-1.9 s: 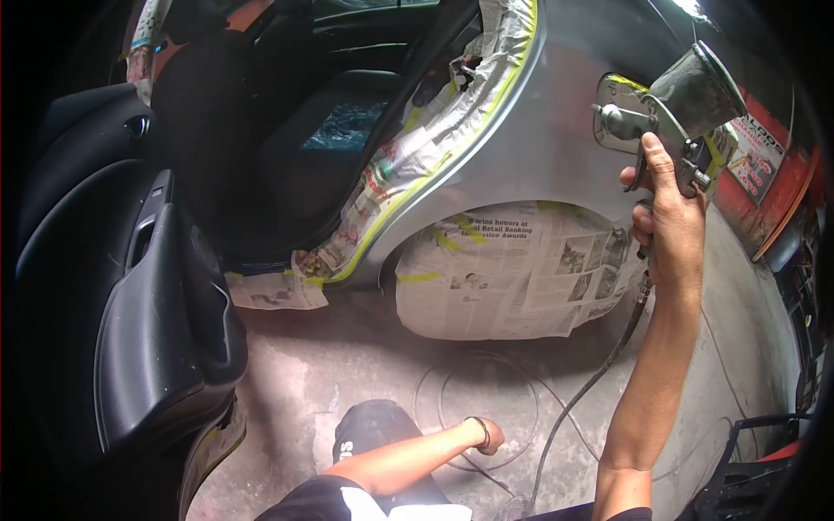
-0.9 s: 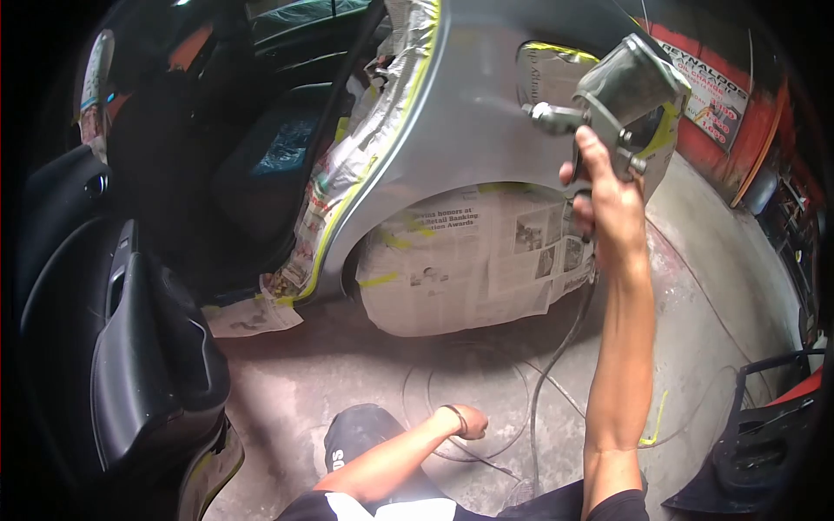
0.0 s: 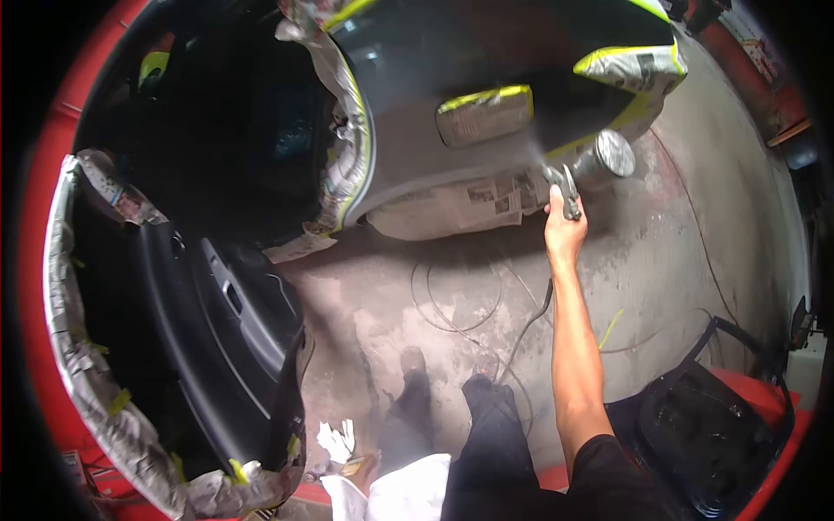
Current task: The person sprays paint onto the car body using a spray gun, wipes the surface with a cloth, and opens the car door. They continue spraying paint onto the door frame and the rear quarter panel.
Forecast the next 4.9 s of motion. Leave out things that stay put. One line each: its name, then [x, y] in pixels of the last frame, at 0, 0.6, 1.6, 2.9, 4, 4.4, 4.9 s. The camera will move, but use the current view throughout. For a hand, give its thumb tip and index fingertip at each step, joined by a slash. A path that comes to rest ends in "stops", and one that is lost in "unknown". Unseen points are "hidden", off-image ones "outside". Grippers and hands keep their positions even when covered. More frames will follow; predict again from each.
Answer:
metal paint spray gun: [577, 175] [554, 375] [532, 359] [435, 319] [151, 338] [145, 346] [143, 340]
car door with newspaper-masked window: [182, 345] [172, 322] [206, 169] [181, 261] stops
black air hose: [525, 331] [630, 391] [622, 379] hidden [167, 355] [154, 364] [144, 364]
left hand: [382, 470]/[378, 457] [283, 498]/[245, 480] [338, 93]/[336, 71] [364, 514]/[368, 512] [115, 417]/[116, 409] [88, 422]/[86, 416] [87, 403]/[87, 400]
right hand: [554, 190]/[553, 193] [540, 403]/[548, 379] [495, 379]/[513, 361] [423, 359]/[430, 345] [156, 347]/[153, 341] [149, 358]/[149, 351] [144, 351]/[145, 343]

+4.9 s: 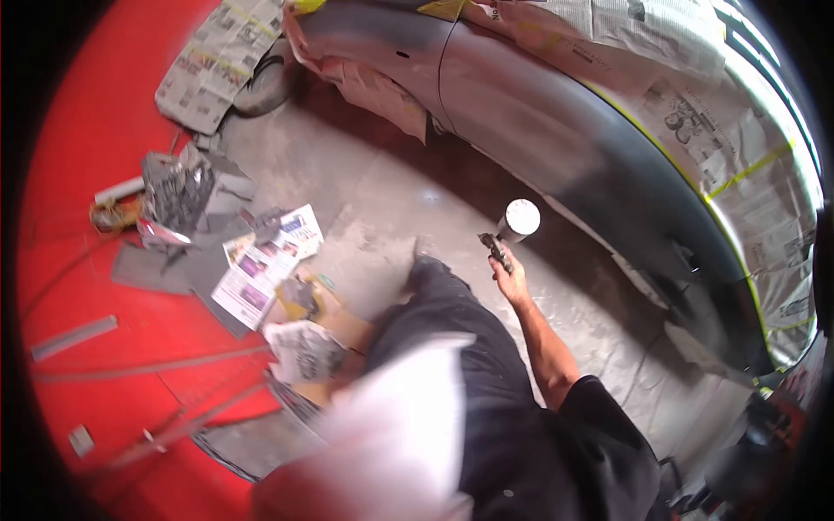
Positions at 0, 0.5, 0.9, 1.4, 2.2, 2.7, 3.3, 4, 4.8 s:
metal paint spray gun: [506, 237] [467, 185] [480, 198] [461, 193] [482, 215] [502, 222] [457, 197] [456, 207] [496, 220]
black air hose: [546, 328] [475, 281] [459, 264] [423, 237] [412, 222] [422, 233] [417, 249] [421, 251] [424, 226]
left hand: outside [301, 240]/[328, 257] [375, 202]/[375, 203] [404, 210]/[406, 211] [417, 215]/[416, 214] [412, 218]/[413, 217] [433, 203]/[438, 211] [433, 214]/[438, 220] [441, 218]/[441, 224]
right hand: [492, 259]/[497, 242] [444, 189]/[446, 190] [466, 195]/[457, 200] [451, 191]/[453, 194] [475, 207]/[469, 211] [494, 213]/[491, 215] [446, 190]/[442, 192] [447, 201]/[449, 202] [488, 213]/[484, 216]

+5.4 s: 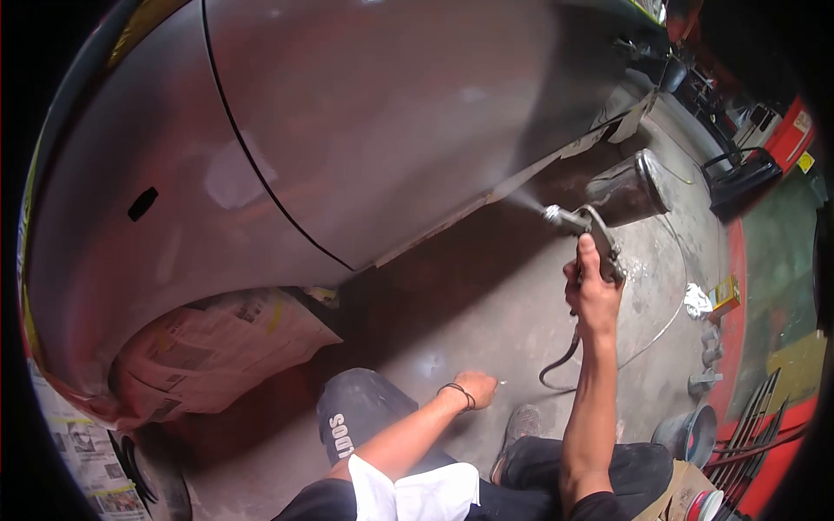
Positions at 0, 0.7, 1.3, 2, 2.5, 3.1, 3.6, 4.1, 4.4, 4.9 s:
metal paint spray gun: [602, 218] [640, 162] [654, 74] [343, 168] [347, 322] [125, 408] [458, 280] [546, 265] [540, 263] [627, 157]
black air hose: [545, 378] [570, 386] [577, 367] [410, 475] [494, 423] [450, 453] [356, 382] [411, 351] [460, 376] [627, 258]
left hand: [492, 392]/[487, 391] [484, 393]/[477, 392] [482, 395]/[475, 392] [463, 396]/[464, 393] [444, 428]/[447, 423] [455, 457]/[459, 453] [453, 471]/[456, 467] [468, 472]/[467, 471] [476, 467]/[471, 465] [472, 482]/[467, 481]
right hand: [581, 240]/[575, 254] [632, 198]/[613, 212] [649, 92]/[621, 100] [318, 260]/[340, 250] [309, 357]/[316, 354] [156, 465]/[148, 451] [423, 310]/[416, 328] [525, 277]/[518, 300] [532, 287]/[522, 299] [638, 177]/[635, 222]

